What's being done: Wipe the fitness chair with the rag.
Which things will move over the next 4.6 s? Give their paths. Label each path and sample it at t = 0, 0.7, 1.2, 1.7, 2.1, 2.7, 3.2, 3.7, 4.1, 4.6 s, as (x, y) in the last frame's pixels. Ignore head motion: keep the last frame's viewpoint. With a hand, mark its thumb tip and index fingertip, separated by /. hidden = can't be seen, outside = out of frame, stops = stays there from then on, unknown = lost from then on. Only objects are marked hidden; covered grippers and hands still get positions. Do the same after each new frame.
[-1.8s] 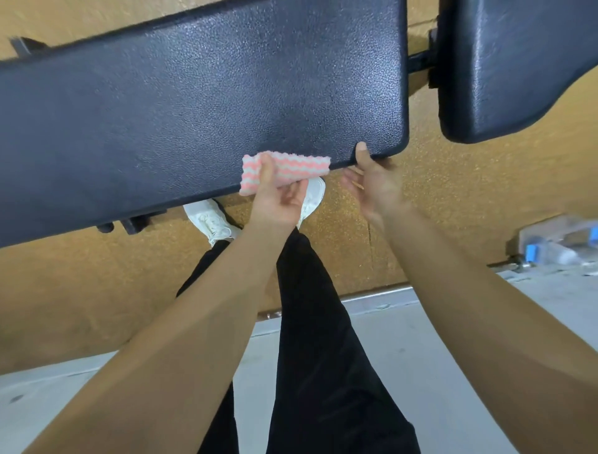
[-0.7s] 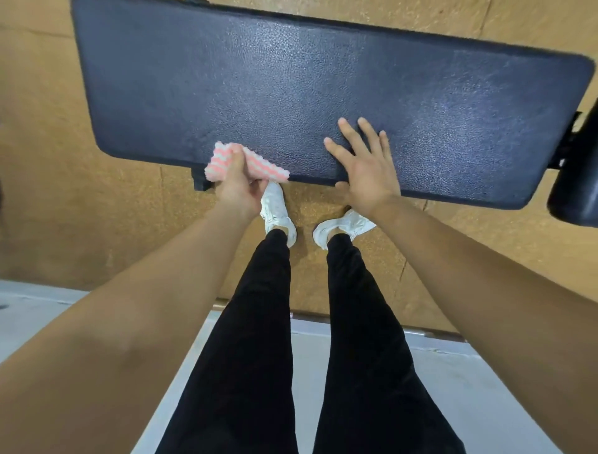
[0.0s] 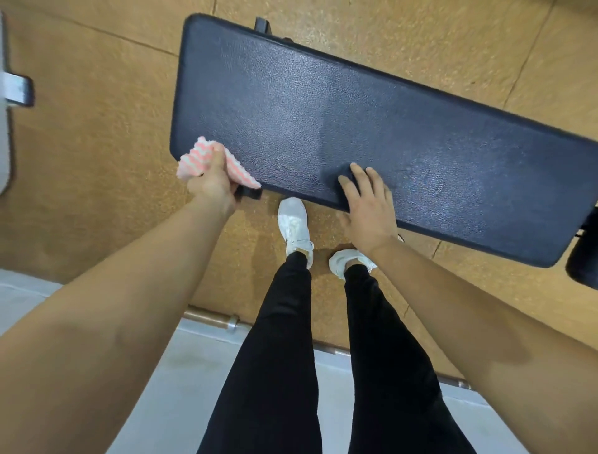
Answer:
pink and white striped rag: (215, 163) (185, 122) (254, 128) (290, 145) (371, 179) (326, 263) outside outside hidden hidden
left hand: (226, 147)/(215, 166) (202, 121)/(192, 120) (275, 156)/(274, 124) (297, 176)/(299, 143) (367, 200)/(394, 182) (341, 262)/(321, 261) outside outside unknown
right hand: (345, 213)/(346, 178) (289, 170)/(294, 120) (342, 183)/(352, 142) (369, 220)/(368, 193) (402, 248)/(405, 224) (394, 282)/(391, 253) outside unknown

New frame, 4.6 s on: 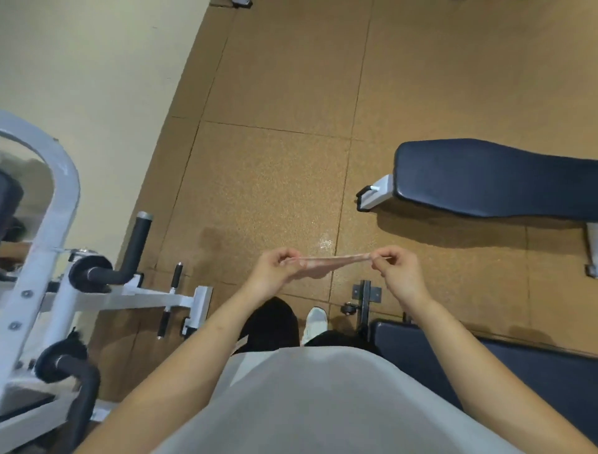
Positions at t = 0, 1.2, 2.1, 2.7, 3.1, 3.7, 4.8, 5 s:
pink and white striped rag: (325, 264) (465, 130) (428, 181) (426, 156) (431, 188) (456, 153) (486, 155) (491, 168)
left hand: (302, 264)/(302, 264) (433, 123)/(435, 120) (426, 198)/(440, 192) (435, 162)/(435, 148) (433, 206)/(442, 195) (467, 157)/(468, 144) (499, 162)/(502, 149) (500, 180)/(507, 168)
right hand: (373, 257)/(369, 257) (493, 143)/(494, 144) (455, 205)/(474, 203) (457, 203)/(476, 204) (462, 208)/(479, 207) (484, 204)/(507, 209) (509, 207)/(527, 208) (508, 207)/(527, 208)

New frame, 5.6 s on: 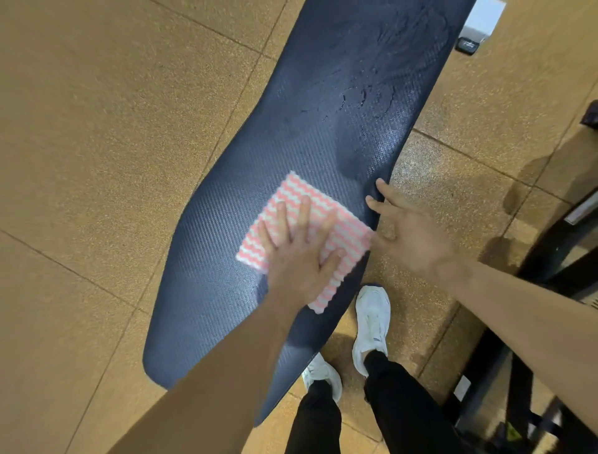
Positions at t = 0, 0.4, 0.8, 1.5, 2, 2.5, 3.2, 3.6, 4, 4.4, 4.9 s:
pink and white striped rag: (306, 241) (244, 188) (290, 192) (279, 139) (314, 140) (330, 127) (367, 89) (345, 77) (325, 38) (391, 45) outside
left hand: (338, 248)/(329, 211) (274, 172)/(244, 146) (327, 189)/(299, 151) (317, 139)/(287, 101) (354, 141)/(318, 106) (364, 117)/(336, 88) (411, 98)/(386, 60) (384, 67)/(353, 32) (358, 15)/outside (437, 70)/(427, 23) outside
right hand: (367, 234)/(369, 195) (368, 239)/(369, 194) (387, 172)/(408, 130) (402, 156)/(416, 114) (404, 116)/(431, 68) (412, 105)/(427, 65) (423, 100)/(427, 75) (444, 24)/outside (443, 15)/outside (457, 19)/outside (457, 21)/outside

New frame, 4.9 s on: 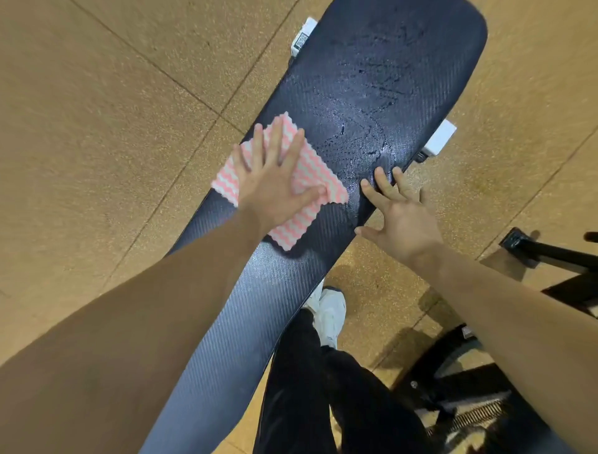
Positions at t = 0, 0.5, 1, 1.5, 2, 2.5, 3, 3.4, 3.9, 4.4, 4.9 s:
pink and white striped rag: (279, 182) (287, 213) (304, 193) (321, 138) (347, 176) (334, 80) (384, 139) (382, 131) (380, 17) (411, 39) (431, 69)
left hand: (325, 187)/(298, 132) (327, 222)/(290, 173) (349, 192)/(306, 146) (367, 147)/(324, 96) (395, 188)/(377, 143) (359, 46)/(316, 15) (431, 151)/(419, 105) (329, 172)/(299, 148) (369, 174)/(303, 150) (369, 175)/(305, 150) (370, 169)/(308, 151)
right hand: (356, 226)/(366, 177) (358, 224)/(367, 177) (400, 178)/(411, 138) (403, 143)/(427, 80) (415, 137)/(426, 81) (412, 138)/(423, 84) (447, 127)/(434, 89) (370, 175)/(356, 141) (348, 42)/outside (385, 60)/(396, 15) (405, 81)/(436, 36)

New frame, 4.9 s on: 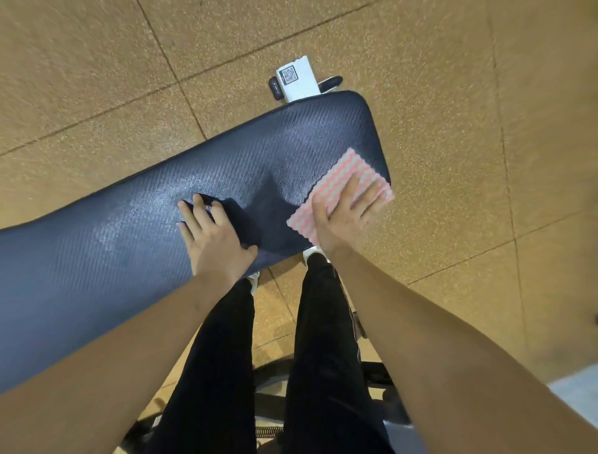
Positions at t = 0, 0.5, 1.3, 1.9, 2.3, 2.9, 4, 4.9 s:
pink and white striped rag: (340, 198) (361, 144) (316, 120) (248, 136) (173, 175) (78, 220) outside outside
left hand: (255, 249)/(212, 207) (301, 173)/(278, 131) (296, 172)/(277, 137) (152, 195)/(102, 184) (164, 228)/(96, 206) (106, 285)/(39, 263) (93, 292)/(54, 271) outside
right hand: (318, 196)/(357, 175) (347, 112)/(351, 111) (316, 109)/(318, 91) (219, 133)/(229, 136) (144, 179)/(163, 165) (51, 226)/(77, 209) outside outside

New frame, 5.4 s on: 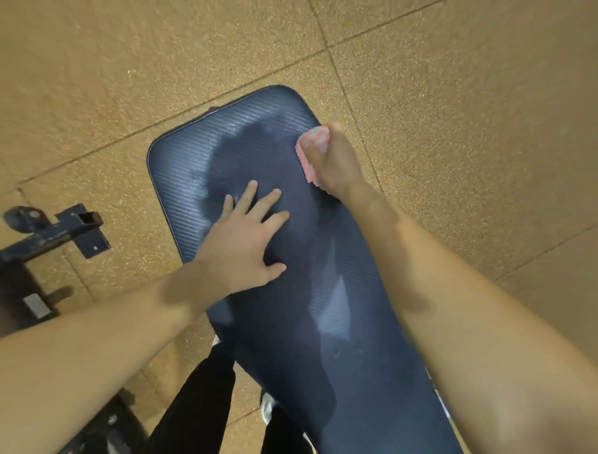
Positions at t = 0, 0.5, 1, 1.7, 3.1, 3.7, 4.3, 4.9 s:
pink and white striped rag: (312, 152) (263, 122) (301, 124) (253, 116) (229, 300) (285, 384) (297, 398) (288, 412)
left hand: (285, 265)/(286, 209) (237, 249)/(257, 220) (302, 130)/(313, 90) (262, 133)/(238, 87) (243, 322)/(205, 292) (298, 413)/(280, 376) (275, 398)/(290, 369) (275, 395)/(271, 394)
right hand: (304, 135)/(314, 138) (250, 120)/(255, 67) (300, 195)/(334, 161) (299, 198)/(333, 159) (315, 352)/(338, 305) (342, 436)/(351, 402) (288, 437)/(273, 425) (289, 452)/(292, 435)

